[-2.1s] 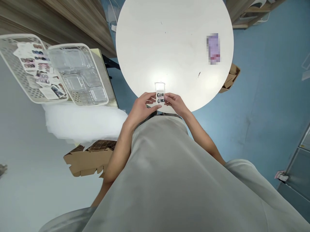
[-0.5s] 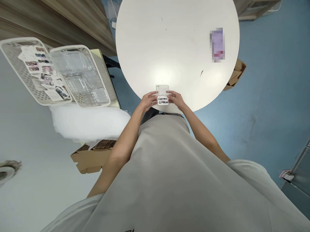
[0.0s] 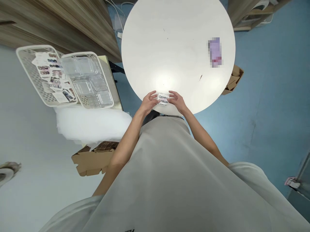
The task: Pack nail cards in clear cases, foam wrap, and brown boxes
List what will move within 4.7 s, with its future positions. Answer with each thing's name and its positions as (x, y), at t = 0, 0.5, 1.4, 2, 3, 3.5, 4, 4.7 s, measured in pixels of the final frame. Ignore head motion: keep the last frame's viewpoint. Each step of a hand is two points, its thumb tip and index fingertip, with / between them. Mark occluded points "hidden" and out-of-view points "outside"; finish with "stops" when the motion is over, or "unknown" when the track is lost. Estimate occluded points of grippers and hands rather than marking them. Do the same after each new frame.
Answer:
white card of dark nails: (163, 99) (161, 97) (150, 77) (149, 72) stops
small clear plastic case: (163, 98) (161, 98) (149, 77) (149, 72) stops
white foam wrap sheet: hidden hidden hidden (89, 122) (89, 122) (98, 106) (111, 84) (179, 81)
left hand: (160, 100)/(157, 91) (158, 100)/(155, 93) (136, 109)/(134, 105) (125, 119)/(117, 116) (118, 118)/(121, 117) unknown
right hand: (166, 98)/(168, 92) (161, 101)/(163, 101) (151, 78)/(153, 76) (151, 82)/(153, 78) (136, 103)/(137, 103) (137, 106)/(138, 105) (144, 93)/(145, 93) (184, 88)/(185, 91)

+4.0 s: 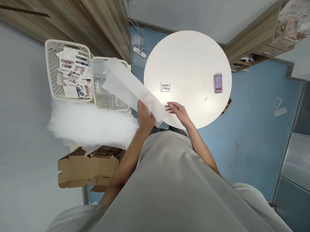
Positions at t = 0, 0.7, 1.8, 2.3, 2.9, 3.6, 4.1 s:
white card of dark nails: (166, 87) (166, 87) (166, 87) (166, 87) (172, 91) (184, 107) (184, 108)
small clear plastic case: (166, 87) (166, 87) (166, 87) (166, 87) (173, 91) (184, 107) (184, 108)
white foam wrap sheet: (134, 90) (187, 99) (186, 97) (185, 96) (188, 93) stops
left hand: (153, 107)/(149, 98) (187, 110)/(187, 109) (186, 111)/(187, 111) (168, 103)/(165, 99) (171, 97)/(170, 87) (182, 111)/(183, 105) (181, 112)/(183, 105)
right hand: (170, 104)/(166, 104) (192, 105)/(192, 107) (188, 107)/(190, 109) (194, 105)/(196, 108) (195, 110)/(193, 110) (194, 110)/(195, 112) (189, 110)/(189, 112)

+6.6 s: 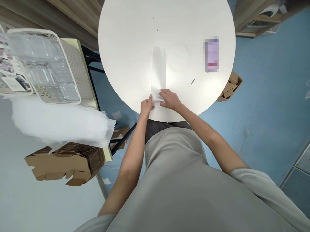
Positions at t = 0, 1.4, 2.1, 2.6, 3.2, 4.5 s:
white foam wrap sheet: (158, 77) (156, 78) (155, 75) (152, 72) (153, 71) (158, 80)
left hand: (153, 93)/(153, 100) (161, 99)/(161, 92) (155, 89)/(153, 92) (159, 85)/(158, 82) (161, 88)/(161, 81) (160, 88)/(159, 79)
right hand: (161, 102)/(159, 95) (163, 103)/(157, 94) (160, 84)/(162, 85) (158, 85)/(154, 81) (159, 93)/(156, 82) (160, 87)/(157, 82)

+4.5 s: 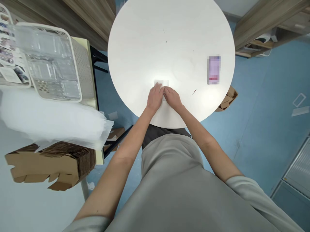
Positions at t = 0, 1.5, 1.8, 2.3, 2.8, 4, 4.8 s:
white foam wrap sheet: (162, 87) (162, 94) (157, 94) (131, 65) (132, 64) (129, 62) (129, 62)
right hand: (163, 94)/(160, 89) (166, 93)/(165, 91) (161, 94)/(163, 94) (137, 69)/(139, 70) (136, 67)/(138, 68) (105, 139)/(113, 136) (100, 157)/(108, 154)

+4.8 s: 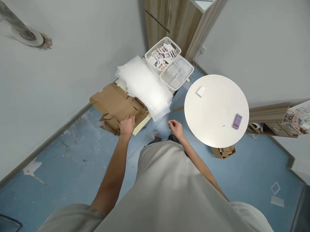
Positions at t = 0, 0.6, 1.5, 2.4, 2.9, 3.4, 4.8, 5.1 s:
brown cardboard mailer box: (114, 105) (111, 104) (224, 109) (210, 114) (208, 115) (203, 119) (204, 116) (205, 118)
left hand: (134, 118)/(135, 119) (122, 117)/(122, 116) (216, 121)/(220, 123) (204, 113)/(202, 108) (203, 111)/(202, 109) (200, 114)/(199, 113) (196, 120)/(196, 119) (196, 119)/(196, 119)
right hand: (169, 121)/(168, 124) (168, 126)/(166, 128) (235, 123)/(230, 124) (213, 120)/(216, 117) (210, 119)/(215, 116) (197, 127)/(207, 120) (199, 129)/(207, 119) (212, 128)/(215, 125)

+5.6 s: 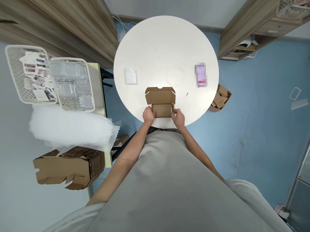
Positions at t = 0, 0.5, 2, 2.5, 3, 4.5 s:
white foam wrap sheet: (131, 76) (131, 76) (139, 91) (161, 105) (162, 106) hidden
brown cardboard mailer box: (161, 103) (163, 104) (164, 94) (161, 96) (162, 97) (162, 117)
left hand: (153, 112)/(153, 111) (152, 112)/(153, 111) (137, 92)/(133, 90) (160, 107)/(156, 104) (159, 107)/(157, 106) (149, 125)/(152, 114)
right hand: (172, 113)/(172, 112) (172, 110)/(172, 112) (165, 110)/(167, 109) (168, 111)/(168, 110) (169, 110)/(171, 108) (173, 126)/(171, 113)

